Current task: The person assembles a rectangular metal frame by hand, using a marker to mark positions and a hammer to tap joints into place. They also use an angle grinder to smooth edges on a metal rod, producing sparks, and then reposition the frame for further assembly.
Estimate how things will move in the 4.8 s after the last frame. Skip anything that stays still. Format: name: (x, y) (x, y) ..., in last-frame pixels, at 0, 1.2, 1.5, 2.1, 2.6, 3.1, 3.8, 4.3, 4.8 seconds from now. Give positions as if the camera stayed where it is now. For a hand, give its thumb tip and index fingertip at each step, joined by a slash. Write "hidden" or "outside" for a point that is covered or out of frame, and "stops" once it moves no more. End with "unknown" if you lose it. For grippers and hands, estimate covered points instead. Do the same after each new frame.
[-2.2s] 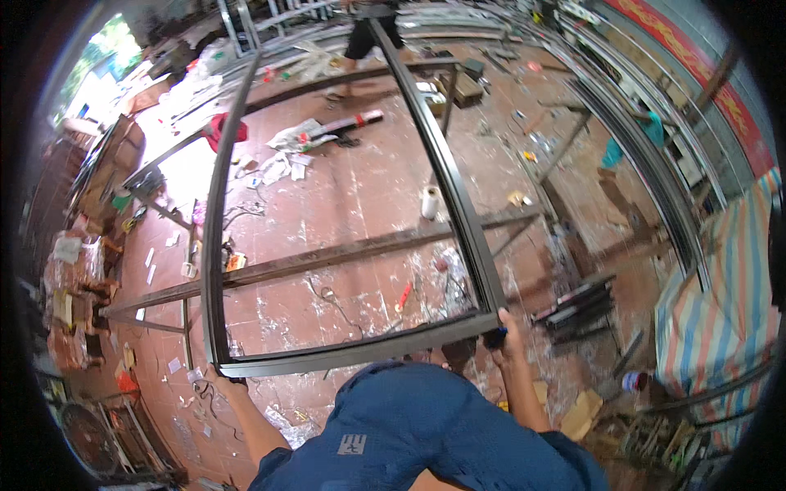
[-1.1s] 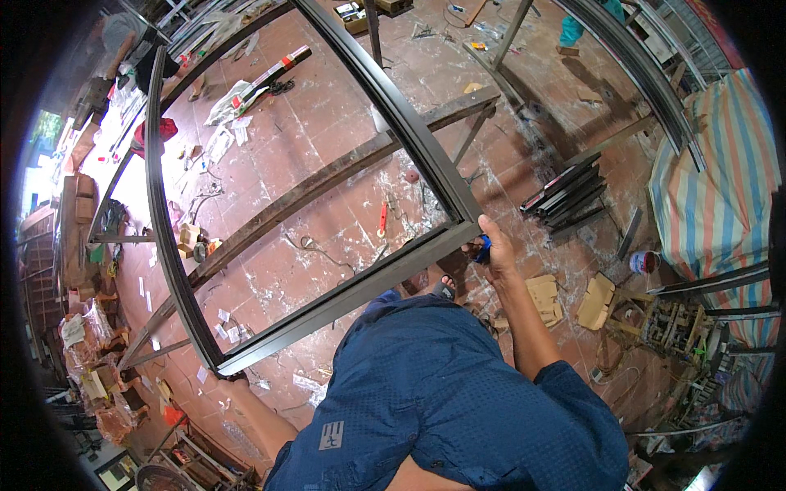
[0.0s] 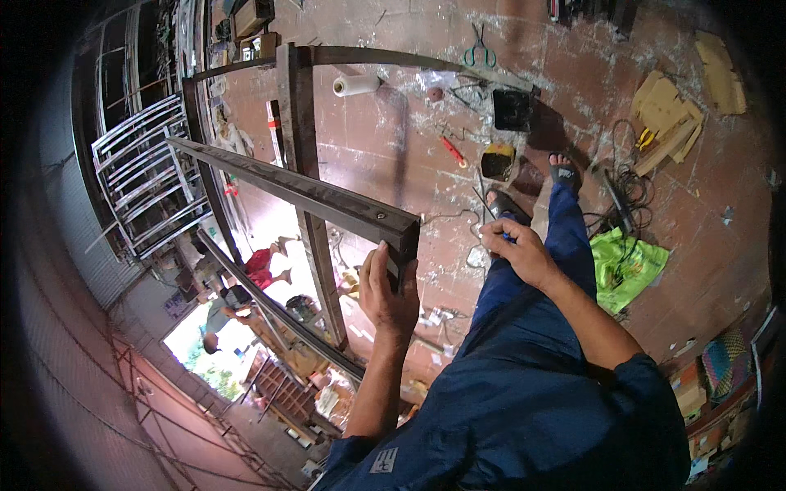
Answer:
dark rectangular metal frame: (313, 227) (305, 247) (310, 241) (300, 267) (292, 287) (289, 277) (294, 270) (298, 278) (298, 285)
blue T-handle wrench: (501, 232) (539, 231) (468, 236) (442, 254) (451, 248) (460, 241) (580, 148) (541, 104) (429, 61)
left hand: (410, 264)/(379, 245) (396, 273)/(370, 254) (392, 274)/(370, 254) (408, 224)/(420, 228) (419, 213)/(429, 213) (404, 230)/(416, 221) (412, 226)/(440, 214) (423, 202)/(449, 194) (419, 211)/(433, 205)
right hand: (487, 238)/(485, 236) (525, 227)/(522, 229) (449, 243)/(445, 234) (411, 213)/(415, 208) (404, 201)/(414, 194) (453, 190)/(429, 198) (563, 143)/(566, 132) (516, 93)/(551, 107) (442, 55)/(467, 62)

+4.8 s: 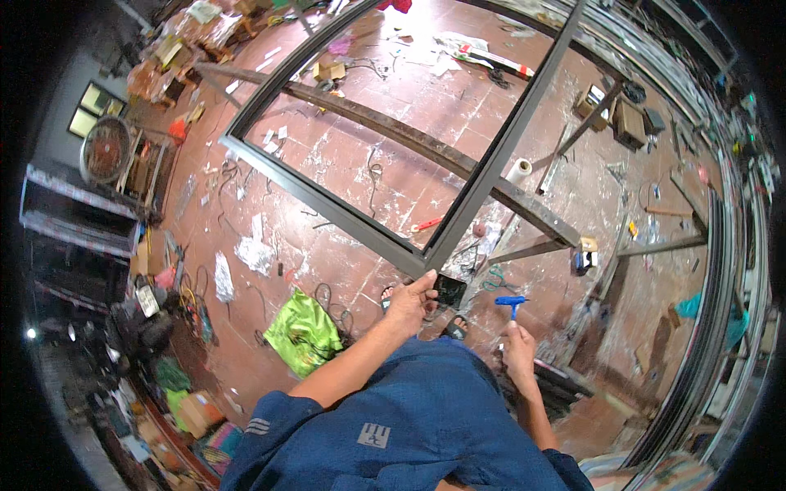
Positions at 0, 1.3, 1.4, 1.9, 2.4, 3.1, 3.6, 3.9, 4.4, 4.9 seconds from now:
dark rectangular metal frame: (399, 123) (417, 131) (428, 125) (402, 124) stops
blue T-handle wrench: (512, 312) (462, 266) (475, 264) (517, 308) (525, 360) (529, 333) (450, 327) (408, 316) (259, 285) (225, 306)
left hand: (432, 274)/(431, 280) (441, 271)/(439, 278) (440, 273)/(437, 280) (428, 287)/(429, 287) (422, 281)/(422, 288) (430, 317)/(426, 326) (437, 331)/(435, 320) (398, 328)/(397, 328) (259, 287)/(272, 288) (220, 306)/(233, 299)
right hand: (512, 323)/(502, 330) (486, 293)/(488, 287) (484, 294)/(487, 287) (517, 323)/(518, 328) (520, 367)/(516, 372) (527, 348)/(531, 347) (459, 328)/(463, 329) (420, 312)/(424, 319) (467, 319)/(471, 328) (455, 310)/(455, 313)

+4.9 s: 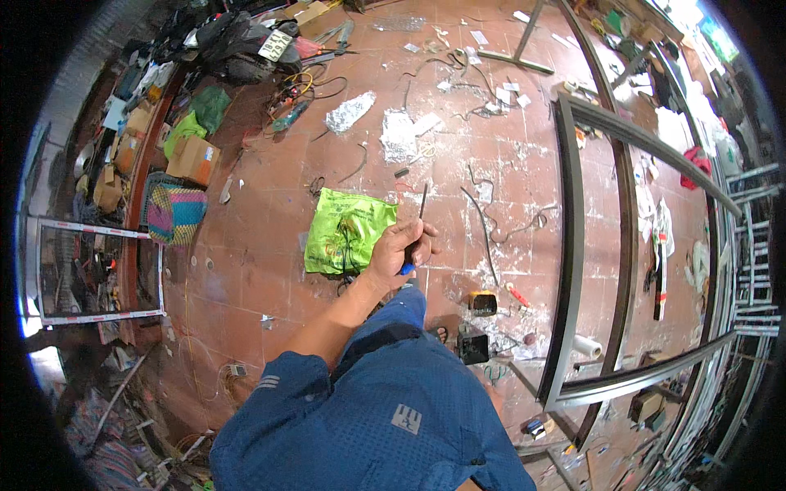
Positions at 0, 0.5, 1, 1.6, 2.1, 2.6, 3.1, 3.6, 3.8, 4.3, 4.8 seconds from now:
blue T-handle wrench: (418, 227) (341, 213) (312, 189) (292, 141) (303, 126) (323, 115) (277, 86) (220, 26) (225, 22) (228, 30) (223, 46)
teal angle grinder: (289, 117) (289, 117) (289, 117) (289, 117) (289, 117) (295, 123) (255, 73) (211, 6) outside outside outside
left hand: (415, 220)/(433, 233) (329, 182)/(352, 191) (299, 168)/(309, 173) (293, 135)/(297, 138) (303, 123)/(304, 128) (323, 114)/(322, 117) (280, 78)/(277, 86) (228, 15)/(225, 18) (233, 14)/(231, 14) (230, 26)/(234, 28) (220, 39)/(231, 43)
right hand: (485, 386)/(481, 386) (492, 279)/(489, 282) (468, 159)/(468, 165) (347, 69)/(352, 72) (300, 109)/(301, 105) (305, 125)/(301, 122) (261, 74)/(265, 79) outside/(210, 13) outside/(217, 6) outside outside

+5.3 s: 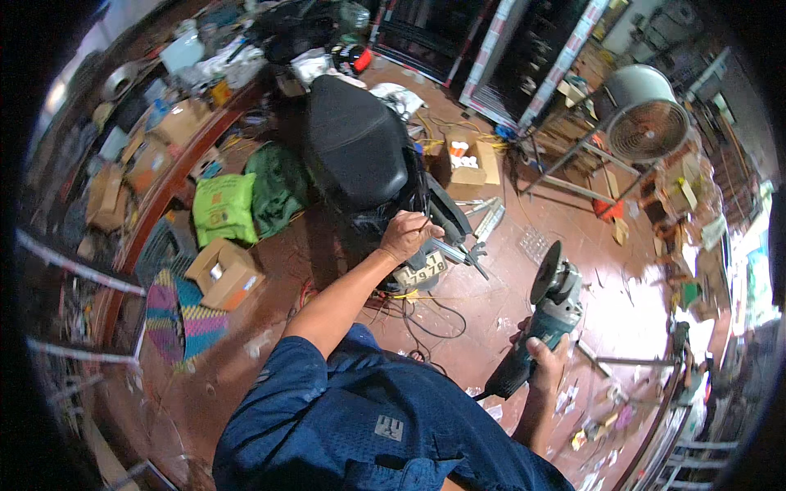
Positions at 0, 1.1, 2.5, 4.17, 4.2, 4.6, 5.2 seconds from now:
blue T-handle wrench: (425, 221) (443, 249) (443, 246) (439, 243) (441, 242) (446, 232) (456, 252)
teal angle grinder: (540, 329) (439, 274) (434, 262) (434, 256) (434, 254) (429, 245) (484, 333)
left hand: (440, 233)/(430, 232) (444, 241)/(436, 244) (452, 241)/(435, 242) (447, 239)/(437, 241) (447, 238)/(438, 240) (444, 232)/(443, 233) (457, 259)/(442, 251)
right hand: (531, 343)/(538, 314) (421, 314)/(470, 294) (417, 304)/(466, 282) (424, 306)/(475, 272) (424, 304)/(474, 270) (432, 290)/(473, 262) (466, 351)/(498, 342)

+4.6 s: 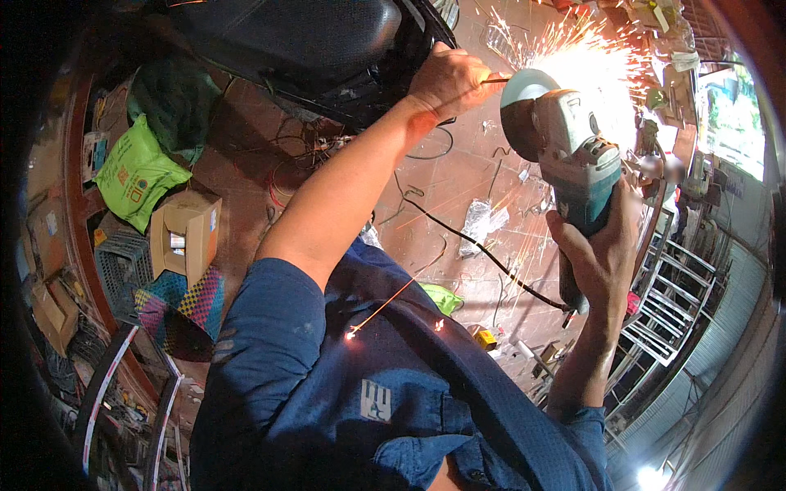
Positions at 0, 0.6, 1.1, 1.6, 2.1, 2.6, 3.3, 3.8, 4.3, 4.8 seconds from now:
blue T-handle wrench: (488, 81) (507, 107) (502, 121) (503, 120) (504, 118) (504, 119) (505, 120) (506, 120) (507, 120) (532, 144)
teal angle grinder: (577, 178) (591, 239) (542, 220) (541, 187) (540, 177) (541, 176) (543, 177) (545, 180) (541, 186) (508, 274)
left hand: (485, 82)/(482, 82) (515, 119)/(485, 105) (496, 125)/(474, 120) (495, 123)/(475, 119) (495, 123)/(478, 120) (498, 123)/(480, 120) (499, 123)/(485, 119) (502, 122)/(484, 118) (498, 124)/(480, 119) (524, 149)/(511, 154)
right hand: (559, 217)/(596, 170) (574, 255)/(588, 226) (541, 233)/(529, 213) (543, 199)/(526, 180) (540, 191)/(524, 173) (540, 190)/(529, 170) (539, 192)/(527, 177) (542, 193)/(528, 177) (540, 199)/(527, 183) (502, 280)/(501, 270)

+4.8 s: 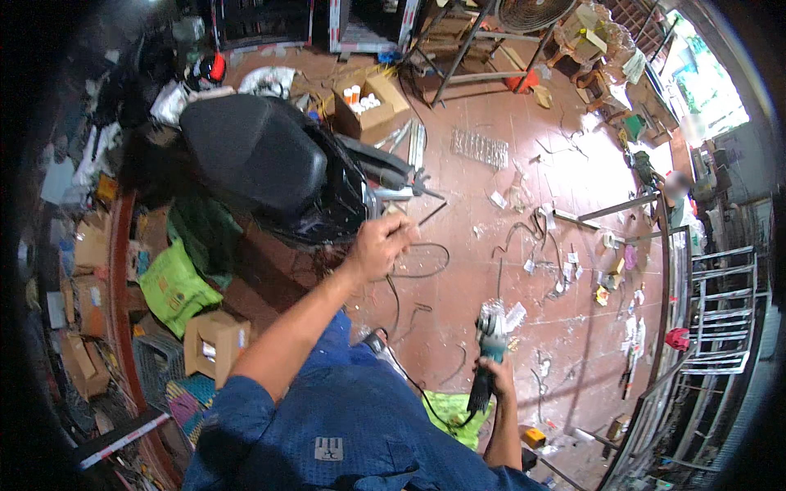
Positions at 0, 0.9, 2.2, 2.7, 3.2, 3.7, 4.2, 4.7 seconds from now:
blue T-handle wrench: (421, 222) (457, 315) (473, 346) (410, 210) (417, 226) stops
teal angle grinder: (490, 354) (474, 386) (463, 390) (485, 372) (496, 300) (473, 274) stops
left hand: (413, 229)/(409, 237) (470, 330)/(467, 322) (483, 346)/(476, 343) (408, 219)/(401, 215) (409, 228)/(392, 227) (413, 229)/(397, 229) (412, 228)/(397, 227) (408, 225)/(398, 226)
right hand: (483, 360)/(485, 352) (476, 386)/(475, 382) (466, 387)/(467, 382) (484, 372)/(484, 363) (491, 304)/(484, 294) (470, 280)/(465, 276) stops

